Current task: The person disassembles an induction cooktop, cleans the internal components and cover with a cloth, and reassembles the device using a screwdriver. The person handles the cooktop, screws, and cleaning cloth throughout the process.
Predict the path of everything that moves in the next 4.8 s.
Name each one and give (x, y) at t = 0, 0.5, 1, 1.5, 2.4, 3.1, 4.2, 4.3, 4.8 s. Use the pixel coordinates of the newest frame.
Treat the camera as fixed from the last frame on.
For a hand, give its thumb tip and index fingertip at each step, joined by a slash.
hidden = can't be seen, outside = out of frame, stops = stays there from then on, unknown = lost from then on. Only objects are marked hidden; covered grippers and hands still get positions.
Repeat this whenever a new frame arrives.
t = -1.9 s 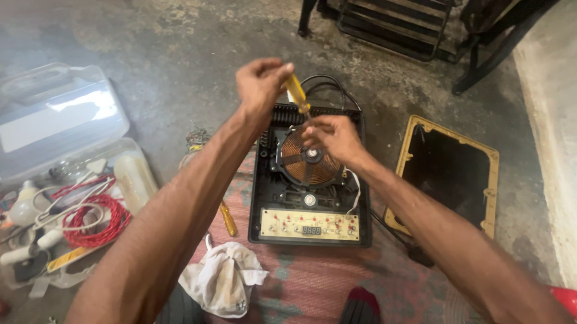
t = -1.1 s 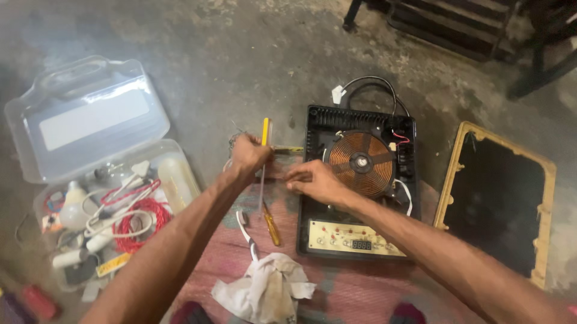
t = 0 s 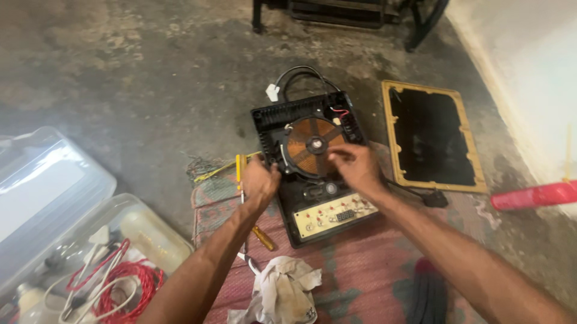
white cleaning cloth: (281, 292) (281, 292) (281, 292) (281, 292) (281, 292) (281, 292) (281, 292) (281, 292) outside
left hand: (275, 165)/(263, 158) (268, 152)/(263, 141) (274, 202)/(268, 179) (272, 221)/(248, 184) (297, 224)/(294, 207) (296, 220)/(300, 211) (314, 224)/(308, 203) (301, 226)/(300, 207) (249, 221)/(247, 204)
right hand: (332, 160)/(330, 152) (371, 176)/(376, 159) (361, 203)/(369, 164) (362, 211)/(369, 168) (344, 221)/(343, 203) (328, 226)/(321, 198) (329, 223)/(329, 200) (321, 233)/(318, 215) (271, 309)/(246, 297)

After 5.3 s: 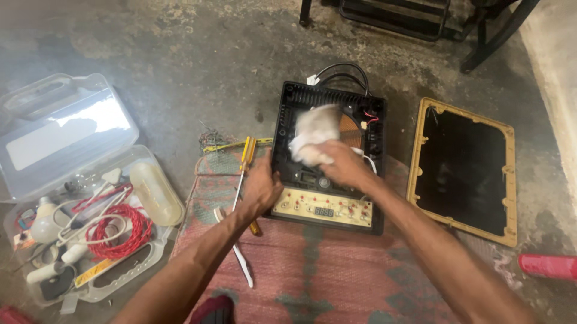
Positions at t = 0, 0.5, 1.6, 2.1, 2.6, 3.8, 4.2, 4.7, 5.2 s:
white cleaning cloth: (316, 135) (287, 84) (328, 76) (442, 168) (453, 106) (459, 91) (454, 87) (443, 140) (432, 180)
left hand: (276, 173)/(265, 148) (270, 164)/(275, 148) (269, 169)/(271, 150) (401, 229)/(424, 203) (437, 240)/(424, 225) (431, 239)/(428, 213) (429, 247)/(429, 218) (422, 242)/(426, 219) (409, 202)/(413, 203)
right hand: (322, 163)/(313, 146) (288, 99)/(288, 74) (337, 77)/(335, 72) (452, 171)/(449, 155) (457, 119)/(448, 102) (471, 112)/(472, 93) (449, 116)/(445, 98) (452, 170)/(434, 142) (432, 202)/(425, 187)

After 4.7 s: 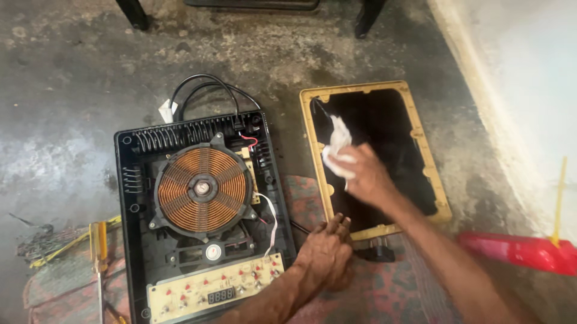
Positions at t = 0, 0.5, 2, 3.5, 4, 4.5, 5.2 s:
black glass cooktop cover with tan rim: (373, 157) (373, 157) (373, 157) (373, 157) (373, 157) (379, 160) (392, 137)
white cleaning cloth: (338, 148) (342, 191) (405, 145) (407, 264) (389, 280) stops
left hand: (345, 267)/(345, 236) (325, 223)/(329, 221) (340, 227)/(323, 177) (337, 210)/(327, 177) (331, 185)/(322, 173) (330, 173)/(324, 173) (315, 152)/(318, 157)
right hand: (355, 180)/(328, 156) (346, 218)/(335, 203) (401, 169)/(402, 145) (407, 245)/(398, 241) (419, 189)/(439, 190) (421, 181)/(425, 191) (455, 172)/(454, 162)

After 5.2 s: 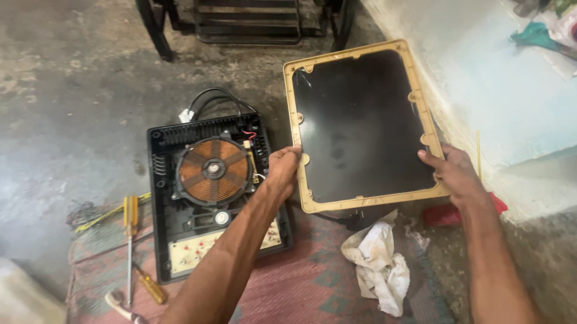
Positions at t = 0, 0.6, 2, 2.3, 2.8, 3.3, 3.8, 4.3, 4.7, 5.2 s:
black glass cooktop cover with tan rim: (362, 127) (298, 138) (213, 159) (223, 184) (221, 177) (221, 177) (219, 197) (216, 193) stops
left hand: (301, 147)/(304, 151) (235, 158)/(247, 177) (170, 163)/(205, 163) (104, 150)/(153, 142) (129, 154)/(133, 128) (132, 149)/(130, 140) (148, 177)/(141, 164) (150, 180)/(139, 165) (150, 180)/(138, 166) (160, 187)/(141, 170)
right hand: (418, 154)/(419, 148) (346, 137)/(345, 133) (294, 116)/(274, 122) (294, 124)/(280, 132) (275, 109)/(260, 108) (269, 123)/(262, 117) (264, 153)/(266, 138) (259, 153)/(272, 135) (256, 153)/(271, 133) (257, 161)/(272, 137)

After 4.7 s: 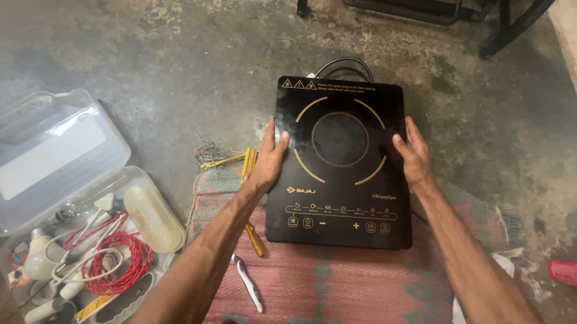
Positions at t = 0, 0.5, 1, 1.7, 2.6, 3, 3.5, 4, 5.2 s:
black induction cooktop base with copper coil: hidden hidden hidden hidden hidden hidden hidden (318, 181) (435, 162)
black glass cooktop cover with tan rim: (340, 162) (340, 165) (337, 165) (337, 167) (339, 173) (338, 170) (351, 161) (371, 157) (499, 160)
left hand: (285, 134)/(271, 117) (291, 143)/(274, 123) (286, 132)/(277, 124) (286, 99)/(286, 126) (292, 121)/(284, 120) (289, 158)/(284, 167) (304, 153)/(305, 156) (328, 139)/(327, 154) (366, 156)/(370, 157)
right hand: (394, 136)/(408, 118) (388, 144)/(405, 123) (385, 143)/(405, 123) (394, 107)/(394, 128) (384, 123)/(398, 103) (369, 176)/(358, 148) (317, 178)/(334, 149) (305, 186)/(345, 128) (464, 155)/(481, 127)

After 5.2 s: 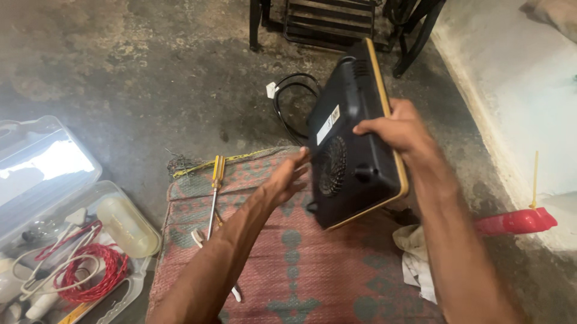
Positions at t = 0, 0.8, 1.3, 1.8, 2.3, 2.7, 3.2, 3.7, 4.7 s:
black induction cooktop base with copper coil: (347, 144) (315, 200) (306, 210) (308, 224) (307, 229) stops
black glass cooktop cover with tan rim: (386, 135) (315, 204) (306, 212) (308, 226) stops
white cleaning cloth: (415, 259) (415, 259) (415, 259) (415, 259) (415, 259) (415, 259) (422, 257) (330, 179) (304, 195)
left hand: (301, 149)/(307, 153) (278, 184)/(266, 188) (275, 208)/(257, 207) (276, 220)/(254, 230) (275, 233)/(257, 226) (271, 218)/(251, 225) (279, 212)/(259, 202) (286, 207)/(255, 186) (276, 204)/(251, 162)
right hand: (358, 131)/(369, 113) (360, 194)/(358, 197) (346, 209)/(349, 208) (347, 223)/(353, 220) (348, 230)/(358, 228) (389, 228)/(397, 202) (407, 235)/(409, 219) (319, 169)/(326, 154) (284, 159)/(282, 177)

